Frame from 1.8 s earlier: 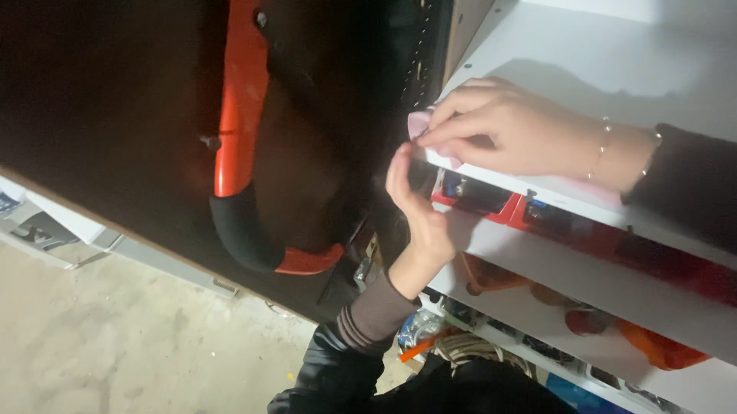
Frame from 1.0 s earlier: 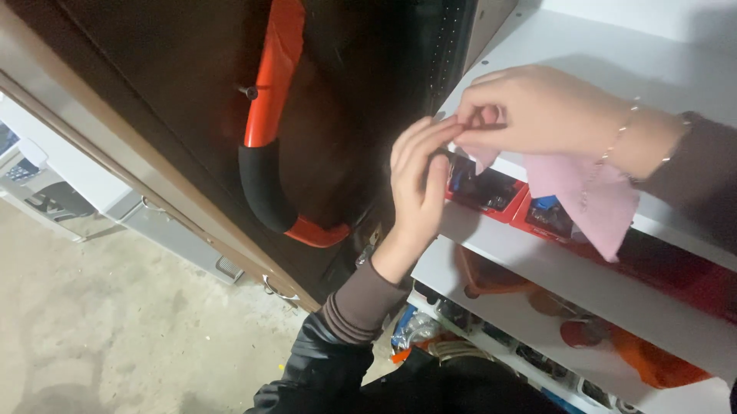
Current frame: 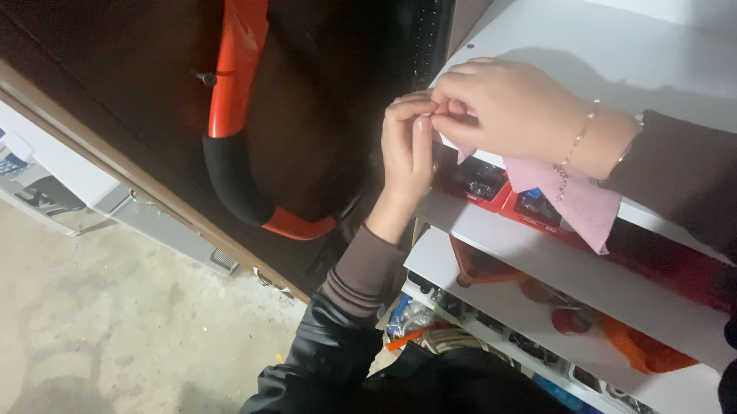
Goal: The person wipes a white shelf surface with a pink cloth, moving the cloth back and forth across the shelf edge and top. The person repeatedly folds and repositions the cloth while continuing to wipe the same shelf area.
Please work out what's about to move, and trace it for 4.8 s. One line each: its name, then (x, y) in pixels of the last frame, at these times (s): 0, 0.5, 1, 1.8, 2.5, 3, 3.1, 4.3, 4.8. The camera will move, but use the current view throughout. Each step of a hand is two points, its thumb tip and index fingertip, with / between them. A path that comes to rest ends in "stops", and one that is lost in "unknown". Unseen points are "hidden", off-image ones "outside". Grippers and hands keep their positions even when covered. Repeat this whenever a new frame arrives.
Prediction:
pink cloth: (564, 190) (566, 192) (567, 190) outside outside outside outside outside outside
left hand: (422, 118)/(430, 107) (415, 114)/(428, 110) (427, 115)/(441, 92) (419, 121)/(440, 107) (591, 222)/(612, 239) (641, 214)/(625, 257) (638, 212)/(623, 254) (585, 189)/(577, 215) (611, 214)/(574, 240)
right hand: (442, 121)/(449, 115) (441, 123)/(460, 119) (485, 135)/(466, 120) (722, 99)/(708, 80) outside outside outside outside outside

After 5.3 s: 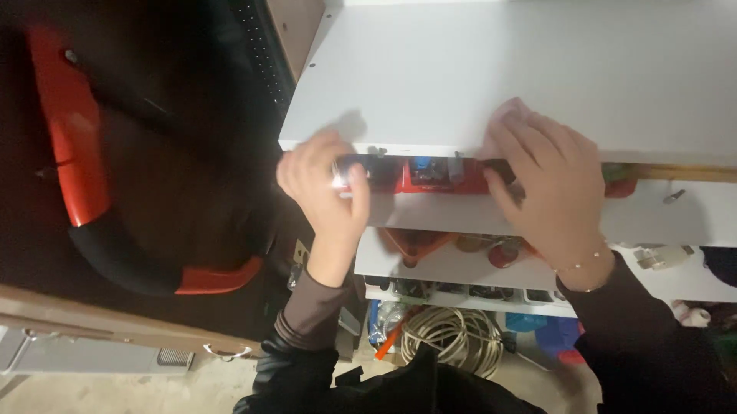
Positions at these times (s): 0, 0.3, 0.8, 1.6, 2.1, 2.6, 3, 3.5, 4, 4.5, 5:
pink cloth: (501, 124) (490, 141) (487, 131) (727, 158) outside outside outside outside outside outside outside
left hand: (355, 163)/(352, 155) (365, 150)/(357, 122) (366, 150)/(355, 124) (365, 147)/(351, 118) (356, 153)/(341, 124) (577, 213)/(568, 176) (661, 177)/(655, 139) (673, 180)/(660, 140) (653, 176)/(644, 143) (648, 178)/(648, 146) (646, 177)/(643, 146)
right hand: (491, 167)/(494, 136) (487, 178)/(485, 143) (476, 148)/(475, 139) outside/(734, 138) outside outside outside outside outside outside outside

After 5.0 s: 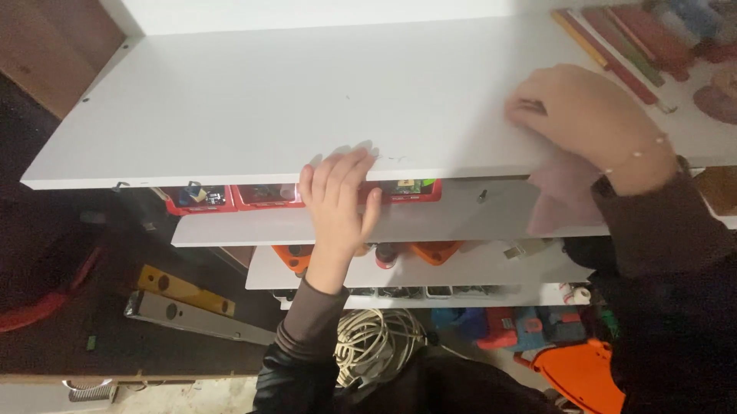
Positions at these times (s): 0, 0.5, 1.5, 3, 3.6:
pink cloth: (562, 184) (554, 186) (439, 153) (233, 111) (27, 187)
left hand: (374, 185)/(370, 158) (375, 186)/(372, 157) (387, 197)/(378, 162) (143, 212)/(117, 175) (157, 211)/(139, 179)
right hand: (518, 113)/(522, 121) (509, 106)/(517, 120) (377, 110)/(360, 97) (145, 91)/(140, 73) (50, 187)/(17, 196)

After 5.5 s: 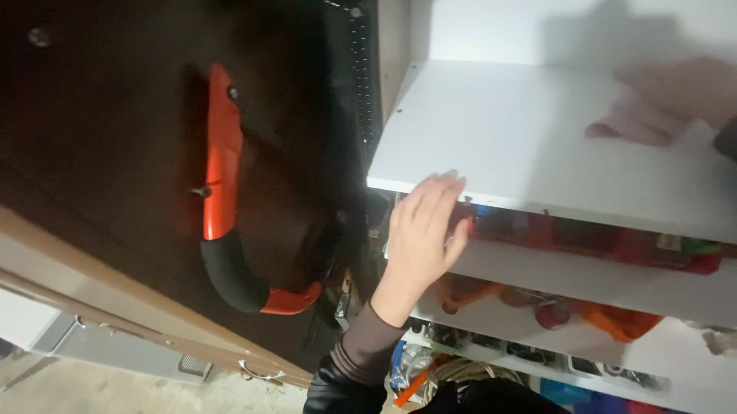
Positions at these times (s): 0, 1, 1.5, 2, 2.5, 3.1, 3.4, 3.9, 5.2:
pink cloth: (636, 118) (622, 149) (653, 238) outside outside (602, 374) (560, 332) (634, 209) outside
left hand: (464, 218)/(464, 182) (675, 307)/outside outside outside outside (552, 375)/(554, 357) (551, 324)/(565, 310) (547, 303)/(547, 267) outside
right hand: (631, 111)/(618, 75) (577, 162)/(620, 128) (655, 191)/(631, 179) outside (721, 390)/(733, 377) (569, 366)/(600, 318) (551, 339)/(575, 312) (605, 222)/(608, 203) outside

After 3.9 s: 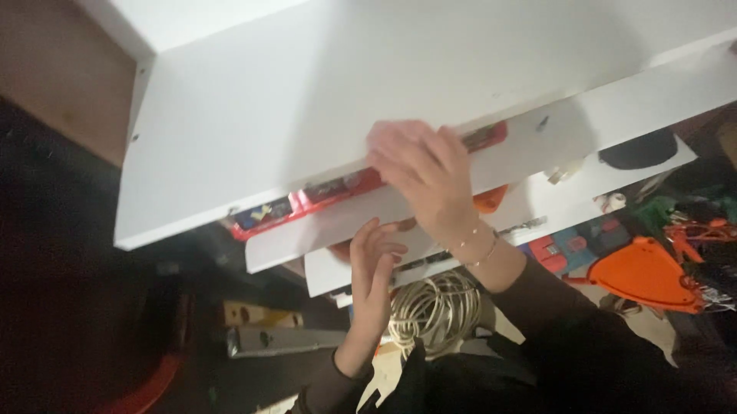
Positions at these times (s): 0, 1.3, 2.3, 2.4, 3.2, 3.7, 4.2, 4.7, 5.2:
pink cloth: (397, 140) outside outside outside (611, 17) outside outside outside (541, 7)
left hand: (386, 253)/(375, 218) (512, 121)/(506, 96) (539, 114)/(525, 85) (543, 113)/(526, 84) (519, 132)/(517, 100) (527, 130)/(524, 97) (538, 125)/(540, 80) (548, 120)/(542, 78) (537, 142)/(544, 85)
right hand: (384, 163)/(373, 148) outside outside outside (600, 3)/(561, 13) outside/(541, 10) outside outside (543, 23)/(504, 14)

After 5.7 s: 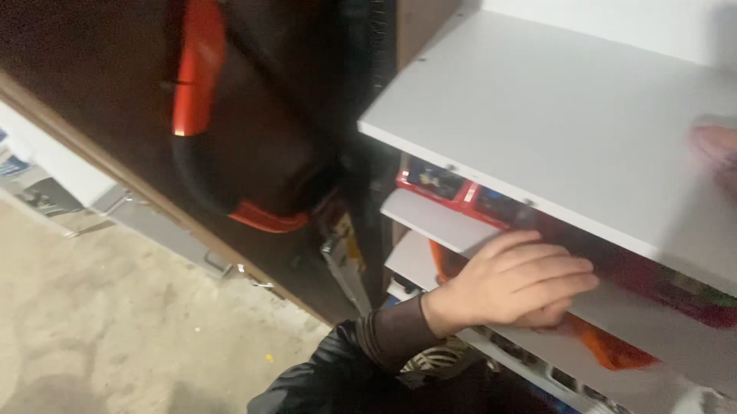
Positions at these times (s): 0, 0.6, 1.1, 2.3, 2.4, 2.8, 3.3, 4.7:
pink cloth: (640, 180) (373, 123) (459, 71) (432, 61) (432, 62) (439, 62) (440, 59) hidden
left hand: (571, 300)/(595, 278) (374, 170)/(376, 137) (373, 159)/(387, 131) (406, 156)/(394, 126) (405, 156)/(394, 126) (401, 158)/(395, 127) (403, 159)/(396, 128) (405, 165)/(401, 129)

